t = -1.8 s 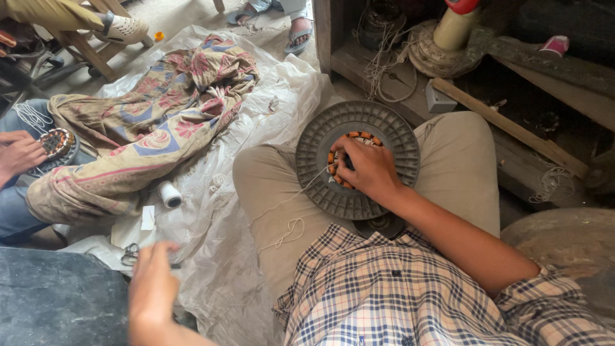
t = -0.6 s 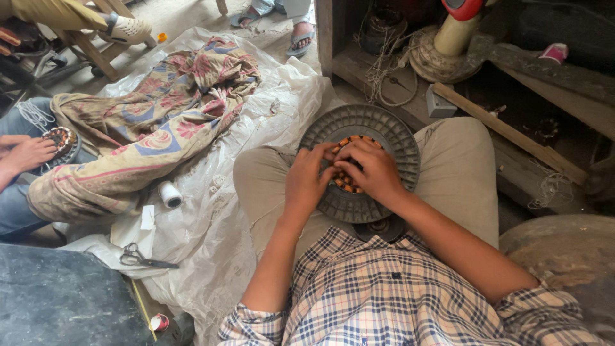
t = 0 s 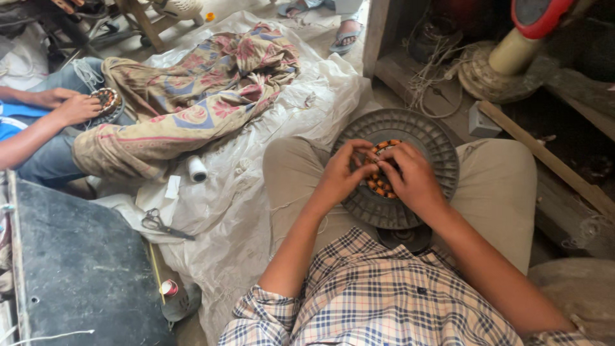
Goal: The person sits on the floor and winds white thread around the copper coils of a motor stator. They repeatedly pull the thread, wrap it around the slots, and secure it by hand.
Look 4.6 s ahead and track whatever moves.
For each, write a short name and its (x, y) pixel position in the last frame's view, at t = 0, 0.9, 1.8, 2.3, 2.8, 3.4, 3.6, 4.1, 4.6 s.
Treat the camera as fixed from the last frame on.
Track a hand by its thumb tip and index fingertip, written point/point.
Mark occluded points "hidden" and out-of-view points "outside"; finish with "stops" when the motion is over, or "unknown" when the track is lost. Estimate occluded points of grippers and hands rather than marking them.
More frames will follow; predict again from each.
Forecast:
white thread: (371, 160) (383, 164) (354, 147) (379, 158) (343, 143) (341, 181) (245, 179) (389, 197) (316, 211)
left hand: (374, 169)/(368, 148) (386, 187)/(374, 133) (301, 119)/(305, 120) (371, 163)/(375, 171) (216, 110)/(228, 126) (297, 192)/(301, 198) (102, 183)/(113, 184) (374, 227)/(374, 175) (226, 271)/(257, 273)
right hand: (379, 165)/(381, 158) (397, 158)/(399, 154) (408, 163)/(402, 159) (391, 165)/(388, 157) (428, 166)/(417, 166) (394, 183)/(389, 182) (375, 188)/(378, 185) (403, 287)/(405, 274) (368, 201)/(363, 171)

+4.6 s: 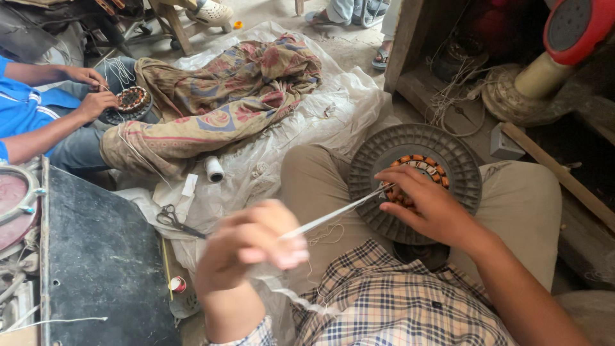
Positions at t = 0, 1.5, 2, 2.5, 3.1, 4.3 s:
white thread: (334, 213) (347, 287) (387, 250) (220, 225) (358, 199) (361, 184)
left hand: (253, 259)/(279, 266) (158, 221)/(154, 202) (389, 293)/(402, 266) (127, 204)/(145, 201) (353, 218)/(344, 185) (341, 169)/(332, 152)
right hand: (384, 209)/(381, 179) (573, 250)/(568, 253) outside (375, 238)/(373, 230) (391, 201)/(395, 192) (397, 196)/(398, 184)

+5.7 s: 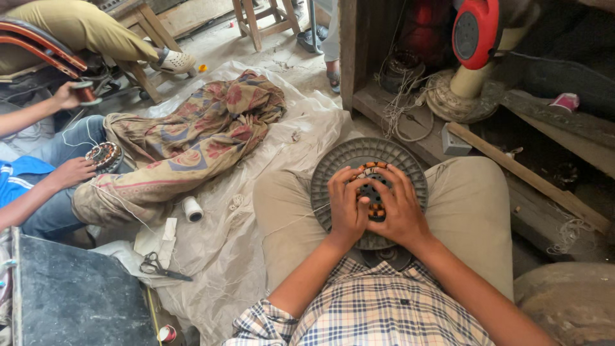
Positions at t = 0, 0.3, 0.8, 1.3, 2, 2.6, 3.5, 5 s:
copper-wound motor stator: (372, 191) (369, 194) (368, 194) (367, 195) (370, 194) (370, 194) (374, 199) (341, 148)
large ribbed gray plastic spool: (369, 193) (369, 193) (369, 193) (369, 193) (369, 193) (369, 193) (371, 196) (343, 149)
left hand: (366, 194)/(365, 178) (357, 190)/(356, 174) (350, 186)/(351, 173) (351, 187)/(352, 174) (351, 185)/(354, 175) (351, 184)/(353, 175) (332, 90)/(345, 97) (315, 140)/(330, 142)
right hand: (362, 217)/(369, 178) (363, 219)/(366, 185) (363, 221)/(361, 190) (362, 222)/(363, 188) (363, 221)/(363, 189) (362, 220)/(364, 189) (359, 233)/(362, 200) (351, 195)/(348, 182)

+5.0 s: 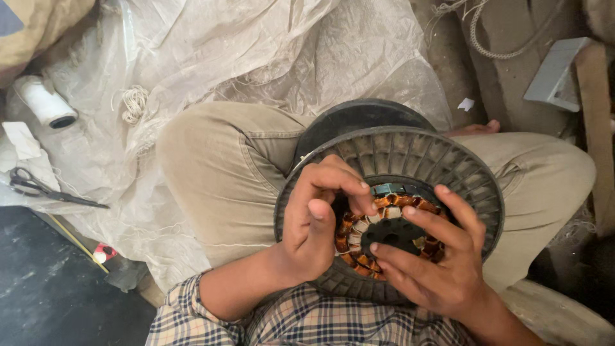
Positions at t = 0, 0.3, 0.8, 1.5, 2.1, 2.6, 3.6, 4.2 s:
copper-wound motor stator: (389, 234) (386, 227) (385, 223) (380, 230) (383, 231) (383, 230) (377, 292) (368, 343)
large ribbed gray plastic spool: (389, 215) (384, 207) (381, 201) (375, 208) (379, 209) (380, 207) outside hidden
left hand: (318, 211)/(357, 188) (321, 204)/(359, 185) (323, 197)/(358, 182) (320, 203)/(355, 187) (327, 205)/(359, 188) (330, 201)/(361, 184) (333, 277)/(361, 229) (314, 321)/(340, 265)
right hand: (379, 264)/(380, 250) (374, 260)/(374, 247) (374, 260)/(373, 246) (370, 267)/(369, 253) (371, 269)/(366, 255) (369, 264)/(364, 252) (372, 300)/(358, 296) outside/(361, 343)

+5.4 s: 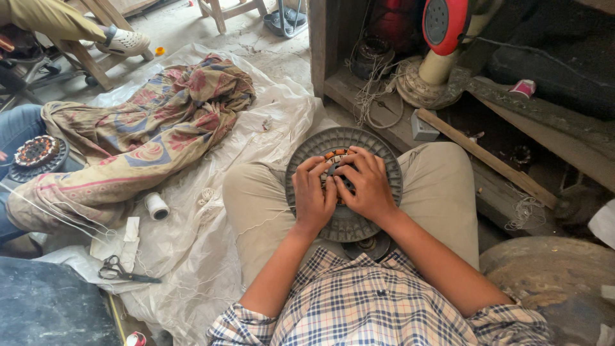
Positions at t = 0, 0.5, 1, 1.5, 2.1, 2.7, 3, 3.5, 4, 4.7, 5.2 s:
copper-wound motor stator: (341, 177) (348, 172) (384, 167) (379, 166) (377, 165) (376, 162) (374, 163) (380, 163) (395, 164) (414, 162) (417, 162)
white thread: (269, 220) (274, 210) (305, 192) (305, 188) (303, 187) (303, 185) (302, 185) (308, 185) (312, 186) (317, 188) (371, 150)
left hand: (330, 179)/(326, 163) (338, 175)/(340, 157) (374, 164)/(374, 143) (379, 166)/(381, 144) (375, 161)/(376, 140) (375, 157)/(372, 136) (375, 157)/(371, 138) (376, 162)/(371, 137) (375, 158)/(370, 137) (380, 163)/(381, 137) (377, 156)/(371, 142)
right hand: (338, 181)/(339, 173) (345, 172)/(347, 164) (384, 163)/(388, 155) (390, 161)/(392, 153) (390, 160)/(392, 153) (387, 160)/(388, 151) (382, 163)/(385, 153) (387, 156)/(390, 149) (391, 156)/(390, 139) (388, 161)/(391, 143) (386, 168)/(388, 146)

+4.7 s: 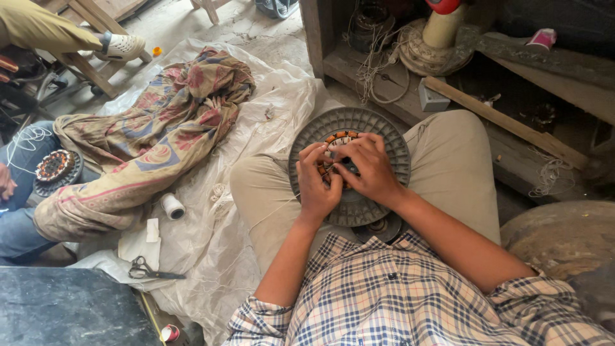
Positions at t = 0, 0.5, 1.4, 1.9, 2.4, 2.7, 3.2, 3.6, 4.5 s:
copper-wound motor stator: (345, 160) (347, 159) (345, 160) (336, 162) (330, 162) stops
white thread: (279, 210) (318, 161) (320, 171) (320, 176) (297, 186) (263, 174) (264, 201) (307, 198) (235, 209)
left hand: (331, 171)/(322, 148) (326, 166)/(315, 154) (315, 160)/(321, 154) (318, 177)/(304, 155) (299, 166)/(303, 164) (194, 179)/(205, 173) (168, 192)/(177, 191) (167, 205)/(166, 206) outside/(15, 271)
right hand: (337, 167)/(334, 151) (336, 174)/(331, 154) (333, 172)/(336, 151) (341, 161)/(341, 156) (328, 172)/(328, 149) (332, 167)/(332, 163) (372, 223)/(360, 226) (427, 189)/(404, 198) (407, 176)/(410, 169)

